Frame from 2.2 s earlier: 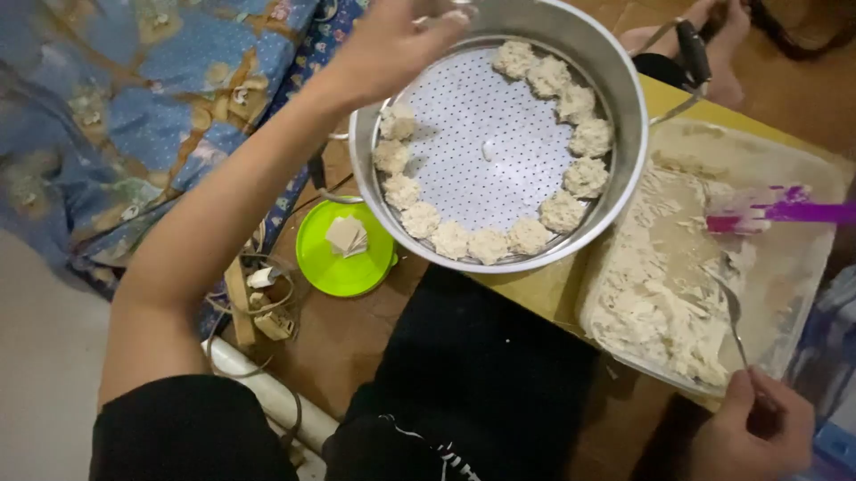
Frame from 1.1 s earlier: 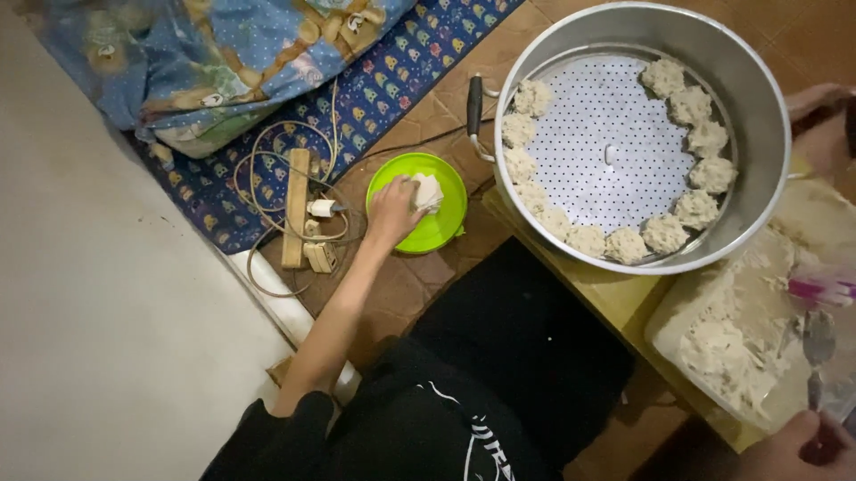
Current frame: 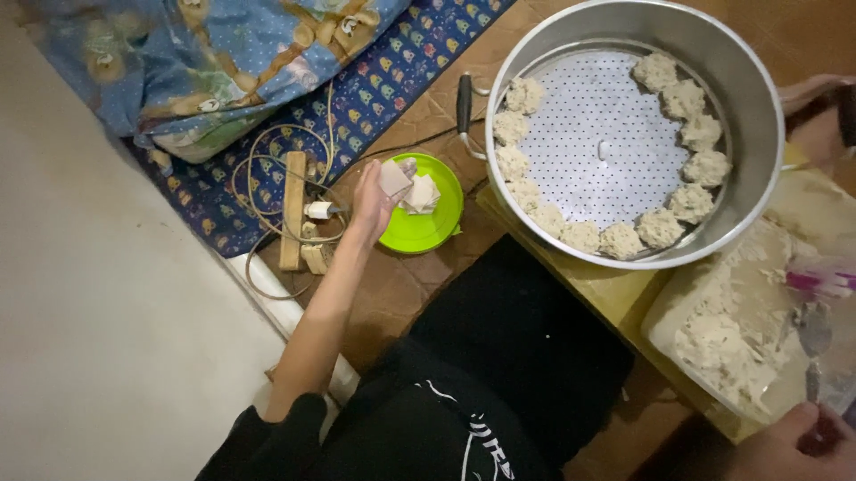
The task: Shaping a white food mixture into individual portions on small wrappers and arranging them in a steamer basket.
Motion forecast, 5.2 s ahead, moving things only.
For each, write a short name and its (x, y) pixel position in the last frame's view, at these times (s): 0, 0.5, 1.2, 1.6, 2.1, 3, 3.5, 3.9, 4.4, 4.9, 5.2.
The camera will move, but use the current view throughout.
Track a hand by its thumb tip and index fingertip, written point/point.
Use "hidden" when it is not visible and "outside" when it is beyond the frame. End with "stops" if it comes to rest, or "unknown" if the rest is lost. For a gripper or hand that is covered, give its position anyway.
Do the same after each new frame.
metal fork: (813, 363) (838, 377) (809, 299) (802, 310) (788, 327) (806, 309) (816, 318) outside (791, 336) (770, 355) (774, 360)
small square dumpling wrapper: (393, 179) (535, 270) (716, 365) (705, 362) (689, 360) (724, 369) (719, 368) (736, 366) (719, 364) stops
left hand: (376, 164)/(390, 162) (443, 246)/(511, 220) (655, 336)/(702, 324) (655, 343)/(704, 327) (653, 337)/(700, 327) (655, 329)/(701, 317) (658, 331)/(705, 320) (667, 334)/(717, 316) (664, 333)/(704, 315) stops
right hand: (813, 412)/(824, 413) (844, 417)/outside (835, 307)/(835, 324) (847, 324)/(855, 340) (833, 345)/(847, 358) (837, 322)/(835, 332) (852, 335)/(847, 344) outside (809, 359)/(786, 347) (779, 383)/(774, 379) (799, 396)/(799, 389)

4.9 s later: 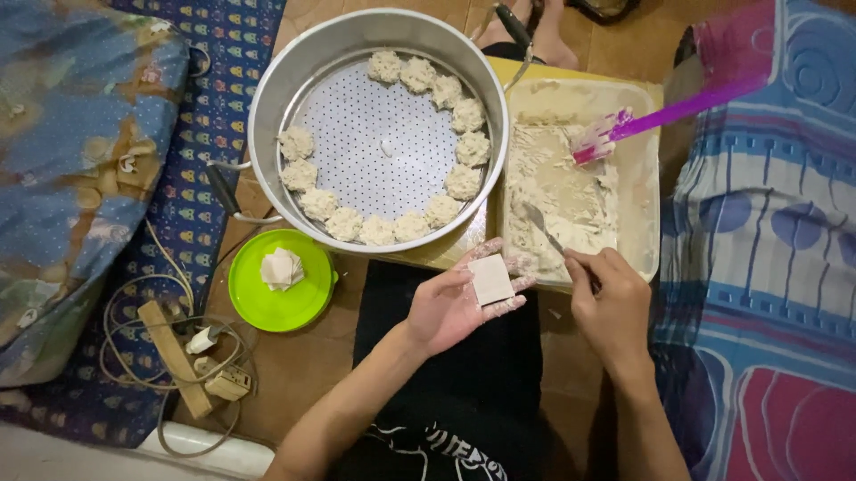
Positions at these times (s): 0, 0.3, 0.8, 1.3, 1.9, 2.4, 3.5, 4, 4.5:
metal fork: (552, 240) (565, 240) (572, 280) (544, 295) (553, 293) (542, 288) (599, 264) (569, 225) (562, 228)
small square dumpling wrapper: (491, 279) (490, 281) (483, 266) (471, 261) (476, 263) (469, 259) (456, 257) (459, 264) (459, 264)
left hand: (469, 274)/(499, 238) (469, 275)/(499, 240) (457, 255)/(489, 227) (458, 260)/(474, 225) (458, 258)/(481, 236) (450, 257)/(462, 221) (437, 257)/(458, 223) (445, 281)/(460, 227) (442, 303)/(466, 228)
right hand: (568, 257)/(565, 256) (592, 257)/(588, 251) (611, 304)/(608, 293) (571, 314)/(578, 303) (591, 311)/(591, 303) (570, 316)/(566, 297) (621, 298)/(624, 285) (599, 235)/(601, 225) (596, 240)/(602, 237)

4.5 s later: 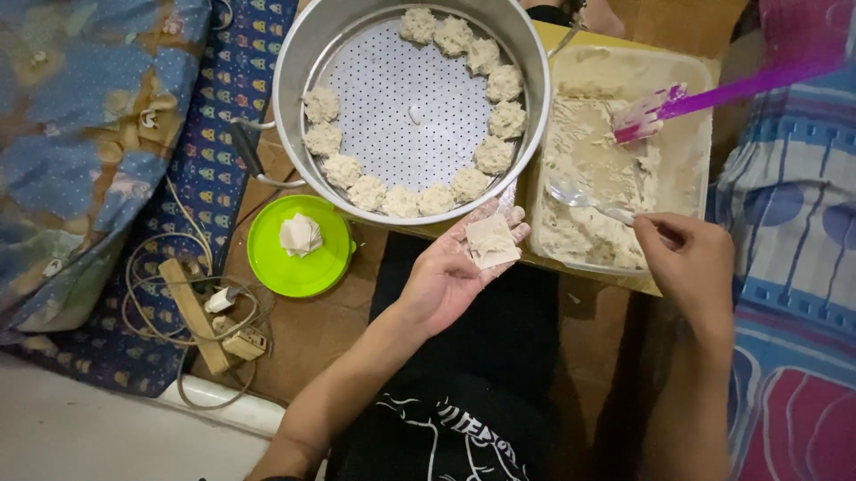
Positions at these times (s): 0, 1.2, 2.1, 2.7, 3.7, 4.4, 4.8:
metal fork: (605, 208) (624, 202) (624, 206) (543, 252) (548, 265) (623, 227) (617, 208)
left hand: (470, 282)/(500, 203) (468, 254)/(491, 202) (460, 236)/(491, 197) (473, 219)/(492, 199) (475, 233)/(483, 189) (460, 244)/(467, 187) (477, 262)/(477, 191)
right hand: (643, 225)/(648, 221) (665, 217)/(666, 212) (660, 233)/(658, 218) (590, 267)/(580, 257) (602, 301)/(589, 272) (667, 257)/(662, 243) (653, 203)/(659, 213)

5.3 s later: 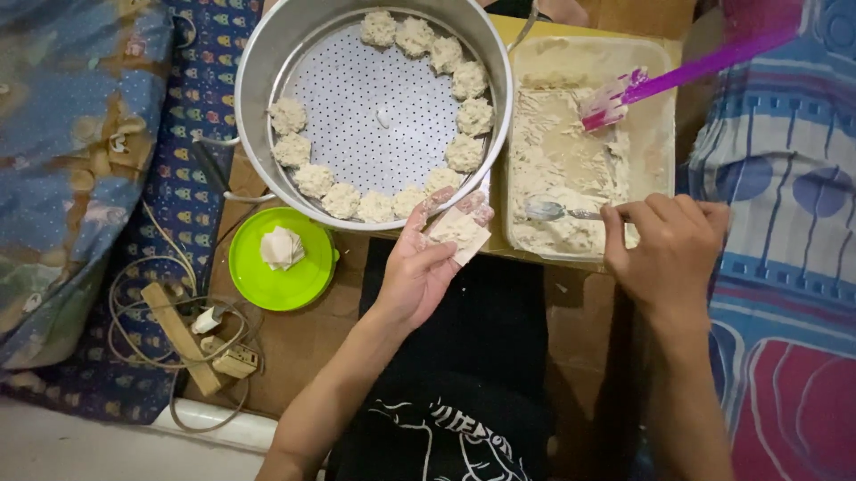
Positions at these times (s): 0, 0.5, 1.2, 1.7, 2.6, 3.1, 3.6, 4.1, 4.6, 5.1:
metal fork: (575, 214) (595, 218) (519, 254) (517, 249) (558, 254) (528, 264) (569, 244) (588, 205) (567, 213) (568, 223)
small square dumpling wrapper: (457, 235) (462, 233) (444, 230) (444, 232) (455, 233) (457, 226) (461, 234) (410, 261) (427, 266) (441, 268)
left hand: (454, 254)/(451, 190) (438, 224)/(451, 190) (430, 217)/(433, 187) (427, 226)/(438, 189) (431, 226)/(450, 198) (448, 245)/(432, 180) (451, 241)/(453, 186) (404, 268)/(401, 218) (420, 272)/(425, 226) (434, 275)/(439, 227)
right hand: (614, 202)/(621, 213) (631, 242)/(636, 233) (568, 272)/(546, 261) (560, 276)/(553, 259) (594, 277)/(593, 262) (576, 298)/(566, 271) (609, 275)/(606, 255) (622, 213)/(625, 212) (598, 209)/(607, 223) (602, 220)/(607, 228)

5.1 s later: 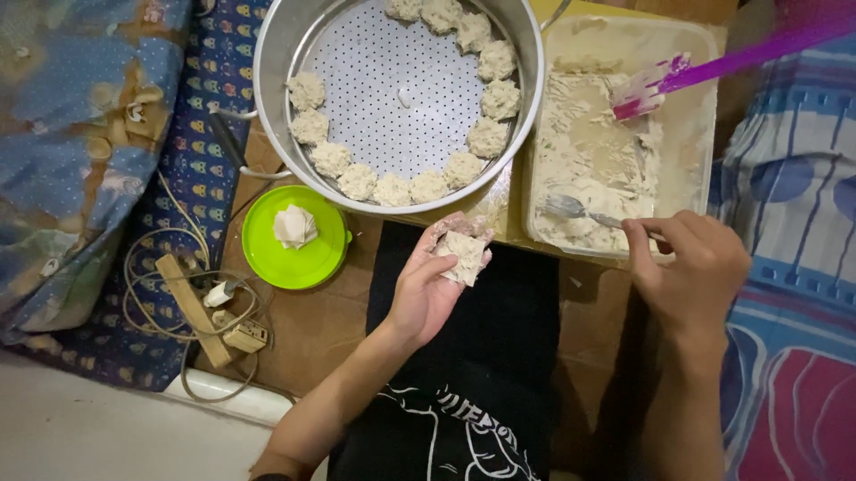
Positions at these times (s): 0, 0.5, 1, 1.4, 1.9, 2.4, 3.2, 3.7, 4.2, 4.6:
metal fork: (598, 218) (580, 233) (542, 253) (556, 258) (542, 251) (559, 250) (557, 260) (530, 273) (578, 244) (565, 248)
small square dumpling wrapper: (460, 258) (478, 241) (470, 236) (463, 232) (465, 239) (458, 231) (461, 233) (459, 224) (465, 214) (467, 220)
left hand: (453, 265)/(460, 215) (444, 224)/(480, 188) (465, 228)/(469, 184) (453, 236)/(458, 186) (461, 233)/(470, 191) (444, 232)/(453, 187) (444, 225)/(453, 182) (442, 217)/(449, 178) (456, 222)/(461, 173) (457, 228)/(464, 176)
right hand: (635, 216)/(640, 225) (625, 266)/(619, 244) (585, 274)/(574, 269) (596, 281)/(596, 275) (587, 281)/(583, 264) (608, 290)/(601, 264) (600, 291)/(602, 278) (580, 314)/(569, 282) (623, 277)/(627, 263) (609, 288)/(605, 264)

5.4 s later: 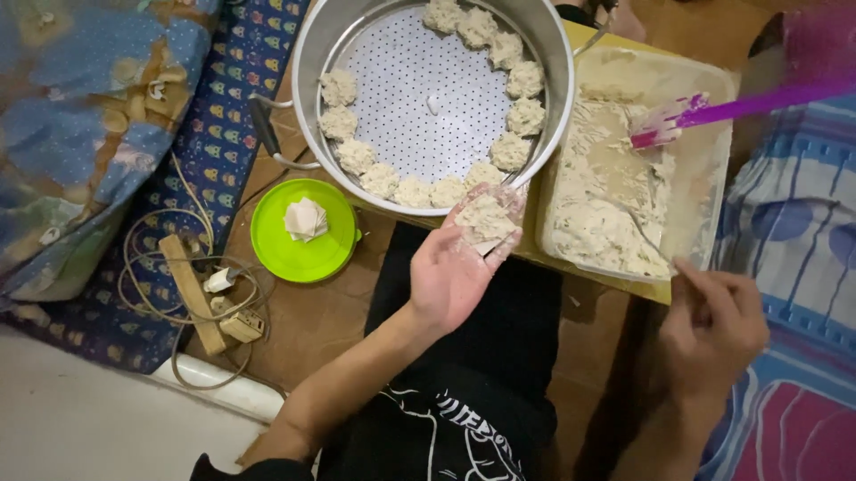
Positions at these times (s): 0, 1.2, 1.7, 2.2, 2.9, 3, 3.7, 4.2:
metal fork: (649, 242) (632, 225) (630, 205) (633, 224) (569, 263) (572, 264) (592, 267) (579, 278)
small square dumpling wrapper: (486, 224) (490, 235) (492, 235) (499, 226) (493, 219) (494, 219) (498, 223) (502, 220)
left hand: (461, 236)/(488, 182) (469, 235)/(493, 198) (472, 236)/(495, 197) (475, 224)/(504, 184) (487, 220)/(489, 182) (485, 219)/(487, 181) (495, 237)/(502, 188) (484, 229)/(496, 181)
right hand: (679, 280)/(685, 261) (669, 245)/(670, 233) (657, 224)/(660, 215) (668, 250)/(671, 240) (603, 286)/(597, 283) (606, 289)/(603, 285) (624, 296)/(631, 290) (613, 306)/(621, 300)

